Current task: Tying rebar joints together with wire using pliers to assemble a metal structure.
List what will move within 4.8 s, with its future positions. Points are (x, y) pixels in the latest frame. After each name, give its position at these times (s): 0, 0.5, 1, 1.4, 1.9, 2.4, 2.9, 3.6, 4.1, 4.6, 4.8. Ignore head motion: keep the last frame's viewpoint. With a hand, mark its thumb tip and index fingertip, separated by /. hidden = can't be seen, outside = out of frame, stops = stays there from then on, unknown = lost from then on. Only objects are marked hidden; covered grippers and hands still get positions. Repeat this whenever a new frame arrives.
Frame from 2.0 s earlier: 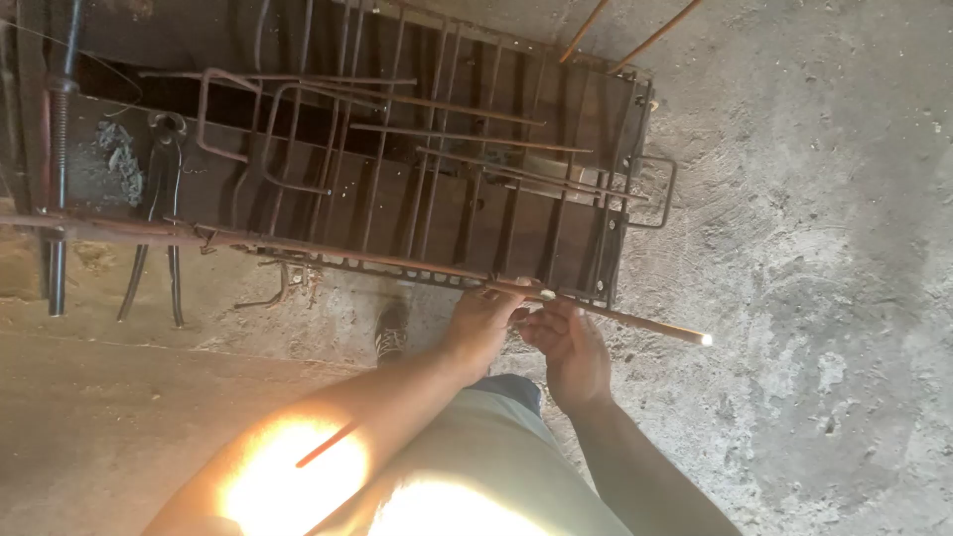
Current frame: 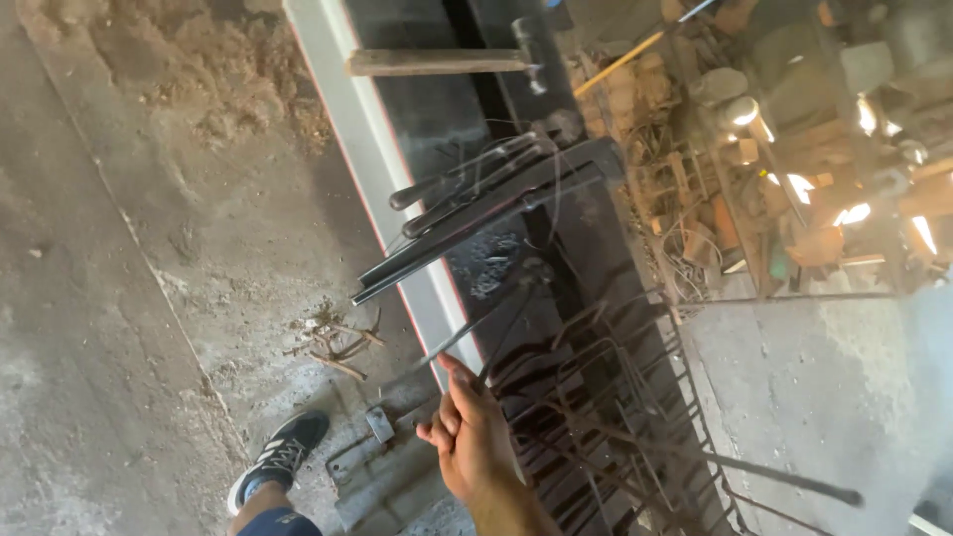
steel end-cutting pliers: (491, 320) outside outside outside outside outside outside outside outside outside outside
right hand: (456, 377)/(436, 359) (421, 450)/(417, 439) outside outside outside outside outside outside outside outside outside

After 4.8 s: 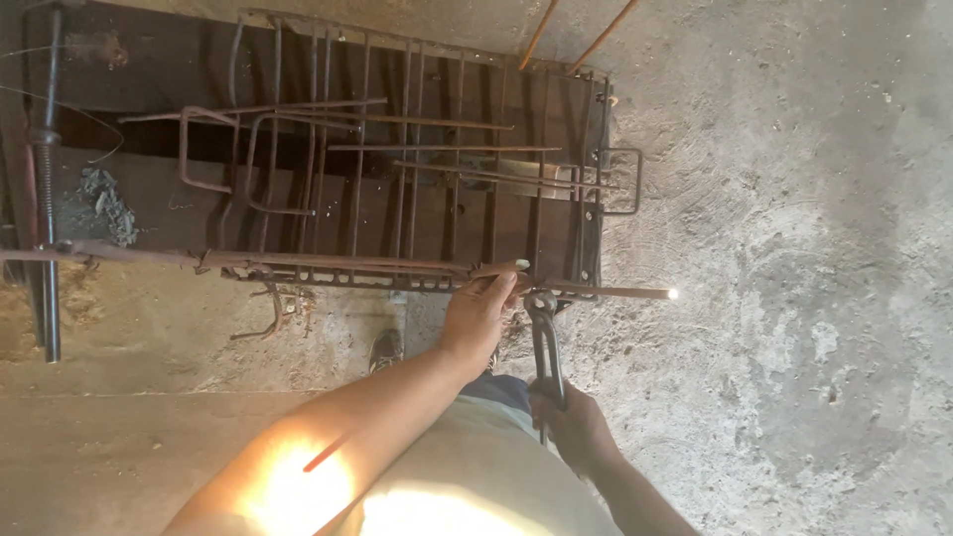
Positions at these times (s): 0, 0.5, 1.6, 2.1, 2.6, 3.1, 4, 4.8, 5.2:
steel end-cutting pliers: (546, 362) (538, 370) (535, 368) (532, 367) (529, 361) (523, 349) (514, 340) (519, 341) (534, 351)
right hand: (536, 399)/(527, 394) (535, 395)/(515, 415) (509, 429)/(508, 392) (509, 420)/(507, 389) (511, 394)/(505, 380) (505, 374)/(501, 391) (501, 355)/(492, 358) (511, 353)/(509, 361) (515, 373)/(515, 392)

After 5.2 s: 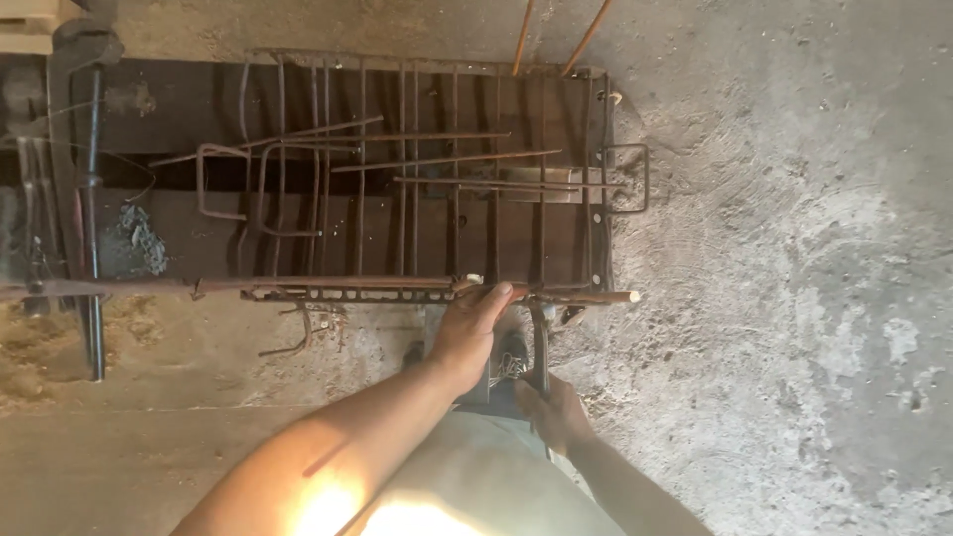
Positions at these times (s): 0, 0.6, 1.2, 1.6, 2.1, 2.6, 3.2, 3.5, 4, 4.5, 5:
steel end-cutting pliers: (541, 362) (549, 380) (551, 394) (550, 393) (553, 412) (474, 397) (316, 406) (358, 406) (427, 406) (395, 385) (372, 386)
left hand: (507, 287)/(520, 292) (505, 288)/(508, 305) (508, 287)/(525, 295) (506, 287)/(523, 293) (495, 316)/(509, 310) (483, 422)/(501, 428) (329, 412)/(329, 427) (363, 436)/(366, 444) (436, 423)/(441, 407) (417, 394)/(396, 420) (375, 399)/(377, 409)
right hand: (520, 385)/(522, 404) (544, 417)/(529, 439) (554, 403)/(539, 441) (554, 407)/(531, 430) (550, 442)/(541, 446) (471, 433)/(470, 435) (399, 468)/(397, 445) (454, 463)/(450, 454) (544, 331)/(571, 287) (554, 330)/(565, 317) (525, 312)/(552, 280)

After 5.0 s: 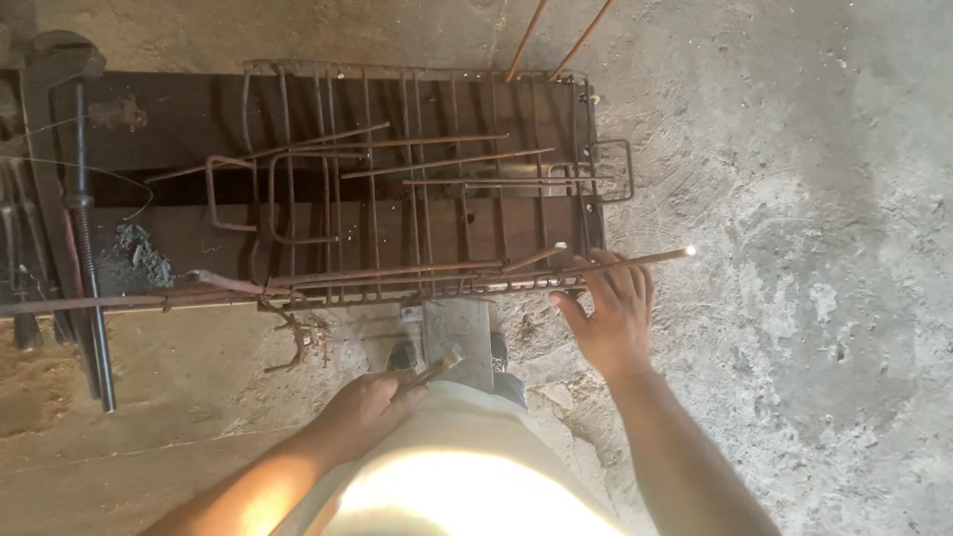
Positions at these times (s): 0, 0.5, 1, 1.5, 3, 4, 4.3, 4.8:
steel end-cutting pliers: (414, 381) (428, 384) (441, 384) (436, 382) (434, 384) (562, 365) (565, 376) (589, 353)
left hand: (423, 391)/(418, 403) (441, 390)/(433, 410) (451, 389)/(444, 411) (442, 391)/(440, 407) (441, 393)/(441, 407) (572, 372)/(582, 376) (575, 361)/(573, 378) (597, 322)/(594, 343)
right hand: (554, 296)/(575, 266) (556, 292)/(556, 275) (555, 291)/(558, 272) (558, 282)/(552, 284) (546, 290)/(534, 285) (523, 399)/(533, 398) (556, 398)/(556, 409) (601, 381)/(597, 350)

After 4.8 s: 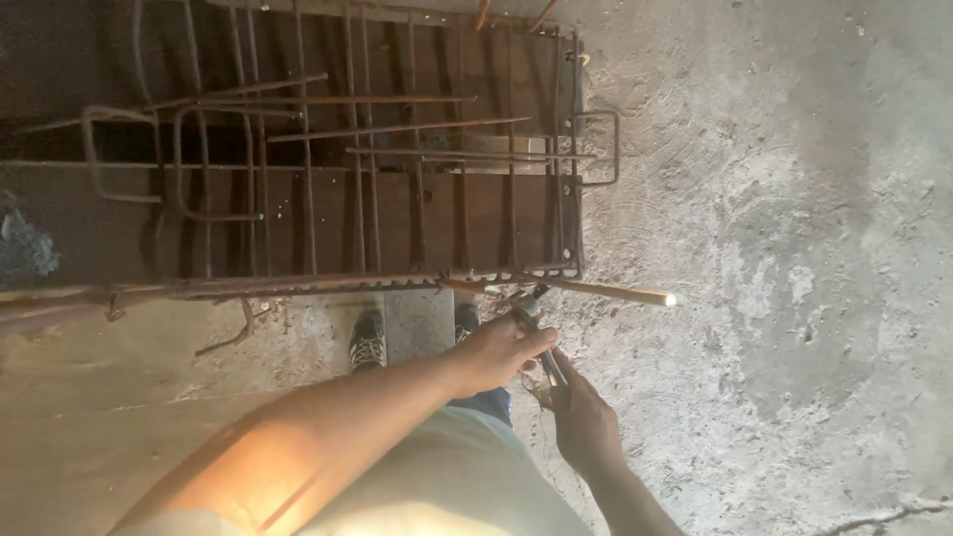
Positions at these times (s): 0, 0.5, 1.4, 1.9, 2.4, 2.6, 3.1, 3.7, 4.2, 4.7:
steel end-cutting pliers: (546, 359) (551, 350) (544, 353) (544, 357) (549, 357) (547, 357) (547, 355) (547, 343) (542, 347) (534, 339)
left hand: (555, 332)/(551, 351) (555, 328)/(561, 324) (551, 320)/(551, 328) (547, 307)/(559, 317) (548, 311)/(564, 332) (547, 311)/(564, 339) (545, 305)/(568, 338) (550, 307)/(544, 333) (550, 306)/(520, 341) (550, 303)/(534, 344)
right hand: (558, 388)/(558, 351) (565, 377)/(572, 341) (549, 387)/(559, 347) (544, 404)/(555, 345) (549, 393)/(564, 346) (549, 392)/(566, 348) (555, 390)/(569, 345) (542, 355)/(536, 368) (532, 367)/(513, 380) (517, 377)/(543, 334)

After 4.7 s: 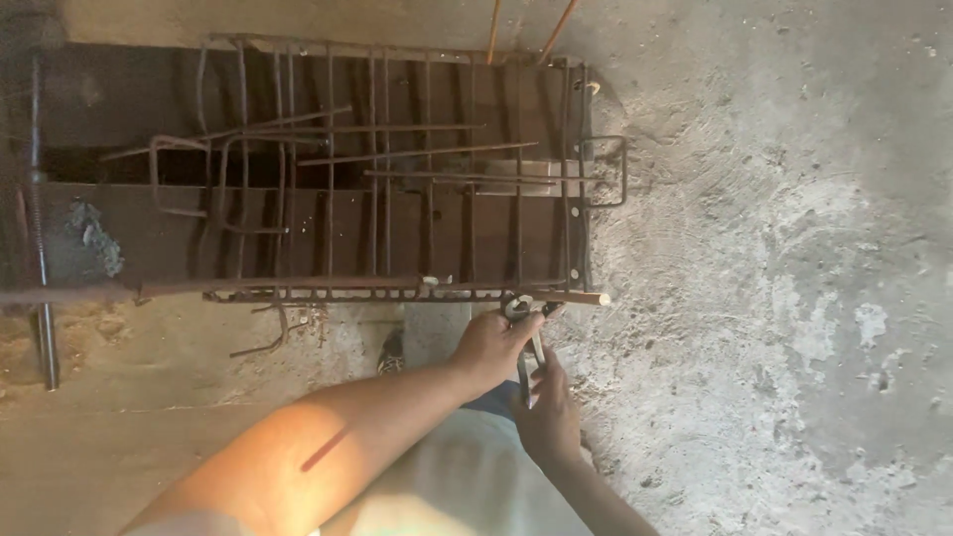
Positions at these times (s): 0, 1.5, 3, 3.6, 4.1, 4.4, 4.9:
steel end-cutting pliers: (529, 354) (501, 363) (440, 349) (439, 350) (439, 344) stops
left hand: (540, 317)/(522, 356) (514, 377)/(494, 356) (455, 372)/(468, 326) (455, 369)/(467, 322) (454, 358)/(465, 315) (451, 365)/(463, 320) (452, 363)/(459, 321)
right hand: (514, 393)/(543, 351) (476, 397)/(477, 399) (534, 301)/(531, 316) (533, 304)/(528, 309) (531, 297)/(523, 300) stops

